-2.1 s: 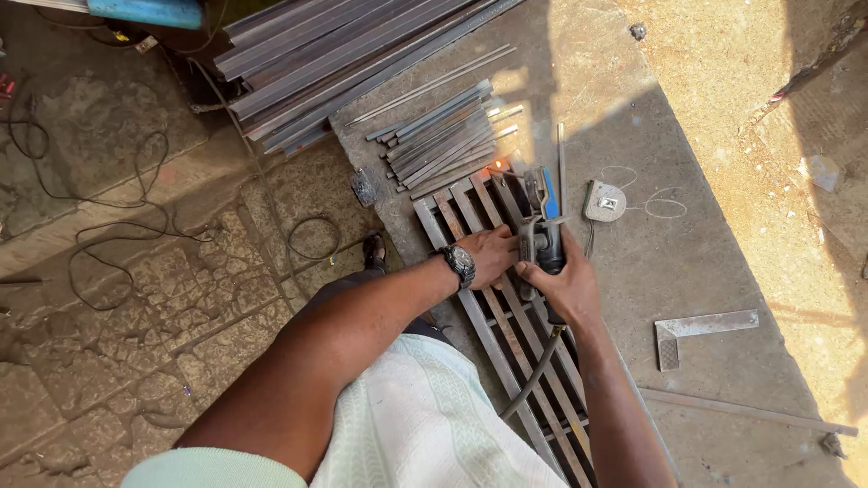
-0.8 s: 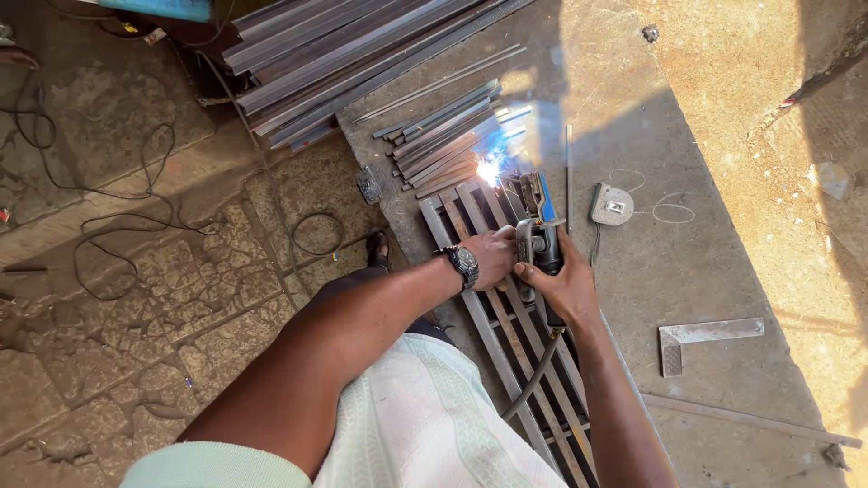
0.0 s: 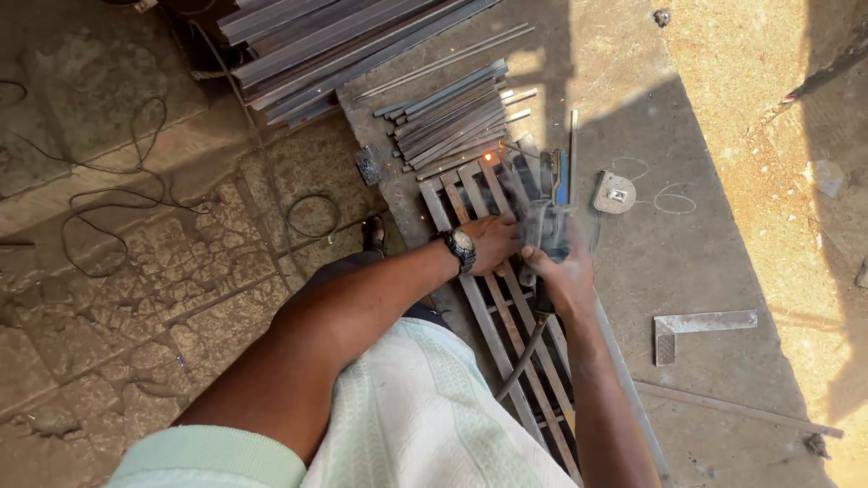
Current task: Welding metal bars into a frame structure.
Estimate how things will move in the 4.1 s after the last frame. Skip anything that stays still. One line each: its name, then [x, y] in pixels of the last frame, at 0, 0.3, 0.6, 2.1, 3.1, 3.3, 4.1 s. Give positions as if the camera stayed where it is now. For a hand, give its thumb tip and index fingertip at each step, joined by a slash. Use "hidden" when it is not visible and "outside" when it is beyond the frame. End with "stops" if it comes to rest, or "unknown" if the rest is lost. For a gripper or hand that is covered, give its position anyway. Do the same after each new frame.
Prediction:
blue and black welding electrode holder: [551, 221] [548, 225] [536, 227] [516, 228] [512, 229] [513, 227] [548, 248]
left hand: [501, 267]/[519, 246] [499, 264]/[512, 251] [493, 259]/[500, 249] [493, 264]/[506, 261] [497, 260]/[514, 257] [494, 260]/[515, 257] [501, 266]/[506, 254]
right hand: [525, 252]/[544, 219] [522, 253]/[552, 214] [508, 255]/[541, 219] [483, 259]/[523, 221] [480, 260]/[514, 223] [483, 258]/[520, 219] [534, 262]/[542, 243]

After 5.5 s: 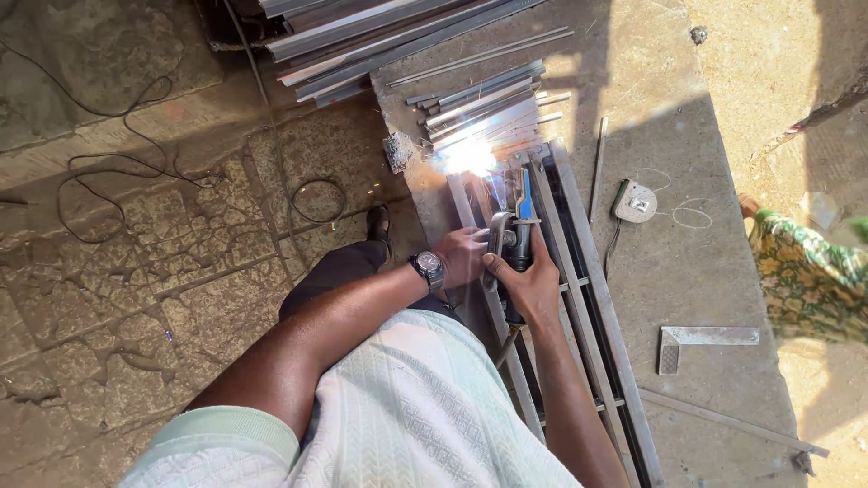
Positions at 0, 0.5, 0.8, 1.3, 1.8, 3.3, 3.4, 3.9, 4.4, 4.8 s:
blue and black welding electrode holder: [518, 233] [517, 232] [518, 231] [520, 231] [579, 280] [600, 361] [601, 363] stops
left hand: [491, 257]/[494, 252] [489, 253]/[496, 249] [490, 253]/[496, 248] [491, 253]/[499, 248] [504, 258]/[513, 249] [548, 249]/[578, 235] [548, 248]/[580, 235] [555, 252]/[580, 236] [550, 254]/[568, 242] [553, 244]/[580, 232]
right hand: [484, 258]/[524, 220] [484, 255]/[522, 225] [485, 256]/[521, 223] [485, 255]/[526, 222] [558, 293]/[560, 287] [570, 395]/[634, 350] [569, 393]/[636, 350] stops

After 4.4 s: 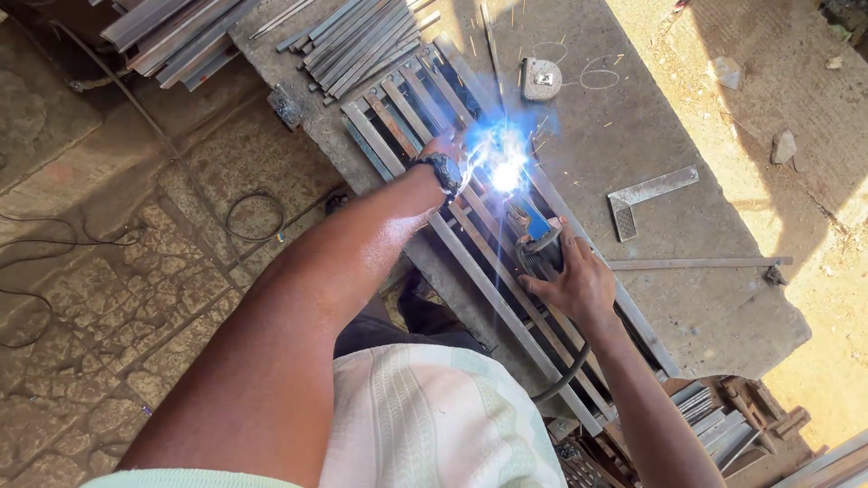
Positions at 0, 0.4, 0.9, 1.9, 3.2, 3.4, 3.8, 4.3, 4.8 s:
blue and black welding electrode holder: [540, 244] [542, 243] [540, 245] [531, 246] [529, 249] [531, 248] [549, 250] [517, 253] [513, 253]
left hand: [461, 174]/[476, 158] [465, 167]/[486, 147] [465, 164]/[486, 144] [460, 184]/[482, 150] [453, 187]/[488, 148] [450, 190]/[490, 146] [459, 177]/[463, 107] [461, 164]/[455, 103] [465, 172]/[458, 105]
right hand: [523, 288]/[568, 215] [522, 289]/[567, 217] [519, 286]/[566, 221] [515, 290]/[554, 221] [513, 292]/[552, 221] [514, 292]/[556, 225] [520, 292]/[568, 229] [496, 303]/[541, 241] [494, 302]/[537, 234]

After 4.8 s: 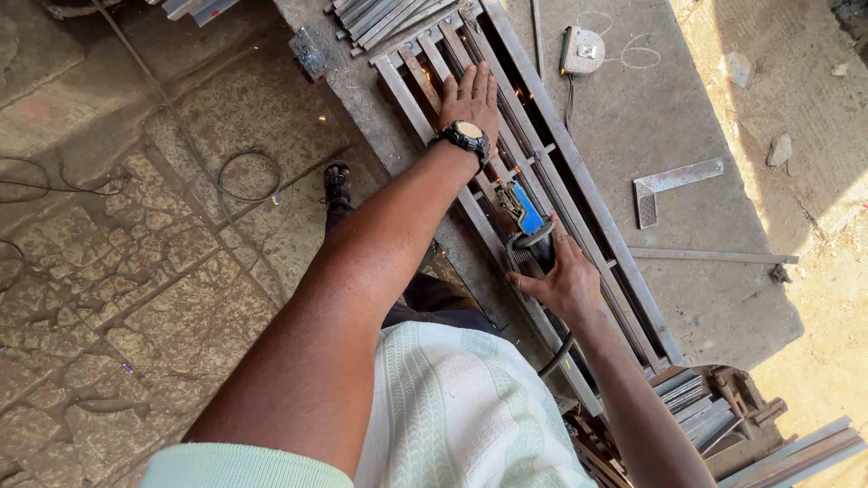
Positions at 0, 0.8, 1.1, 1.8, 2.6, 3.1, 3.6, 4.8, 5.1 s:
blue and black welding electrode holder: [533, 237] [525, 240] [527, 239] [539, 243] [525, 242] [524, 241] [523, 241] [516, 252] [516, 249]
left hand: [488, 148]/[491, 74] [484, 120]/[490, 73] [482, 114]/[488, 74] [483, 117]/[486, 74] [486, 107]/[485, 73] [484, 110]/[486, 72] [484, 106]/[487, 72] [482, 116]/[500, 76] [481, 116]/[500, 79]
right hand: [509, 284]/[559, 220] [504, 284]/[555, 226] [495, 279]/[533, 235] [507, 277]/[551, 232] [494, 284]/[541, 223] [497, 281]/[547, 217] [498, 283]/[544, 225] [504, 275]/[531, 229] [505, 270]/[532, 230]

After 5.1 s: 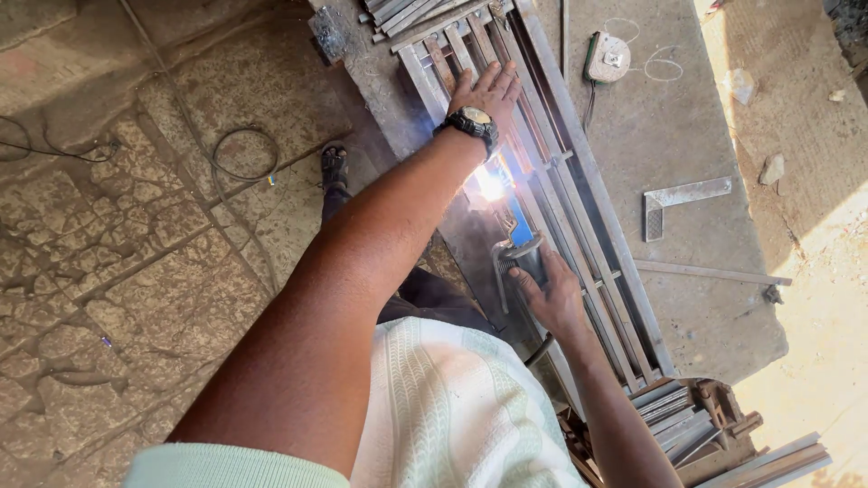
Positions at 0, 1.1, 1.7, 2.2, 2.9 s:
left hand: [495, 113]/[517, 77] [497, 107]/[516, 74] [496, 111]/[514, 74] [491, 120]/[515, 75] [484, 135]/[517, 71]

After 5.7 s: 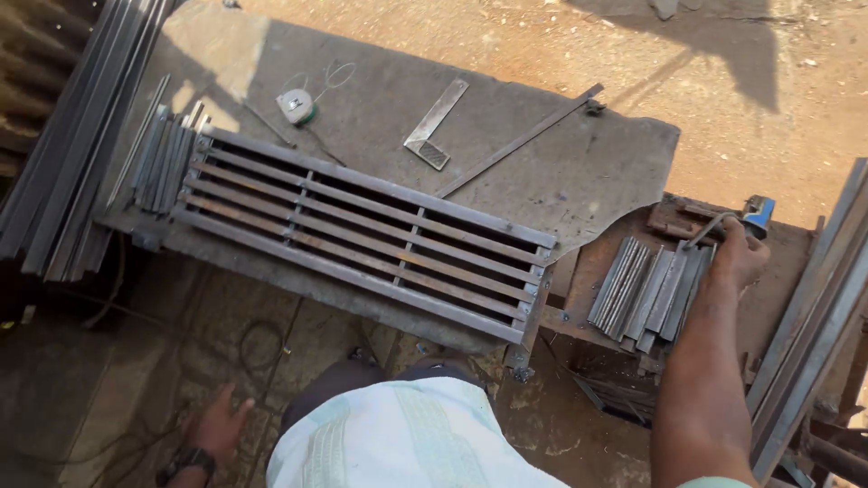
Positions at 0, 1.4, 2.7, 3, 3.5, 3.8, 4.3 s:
blue and black welding electrode holder: [749, 224] [725, 216] stops
rectangular slatted steel frame: [361, 232] [366, 219] [354, 193] [332, 185] [345, 265] [493, 419] outside
left hand: [250, 403]/[229, 381] [340, 275]/[345, 268] [330, 263]/[336, 242] [318, 254]/[324, 222] [326, 369]/[308, 342] outside outside
right hand: [727, 219]/[745, 234] [483, 435]/[517, 441] [397, 300]/[442, 283] [394, 308]/[433, 291] [508, 376]/[524, 348] outside outside

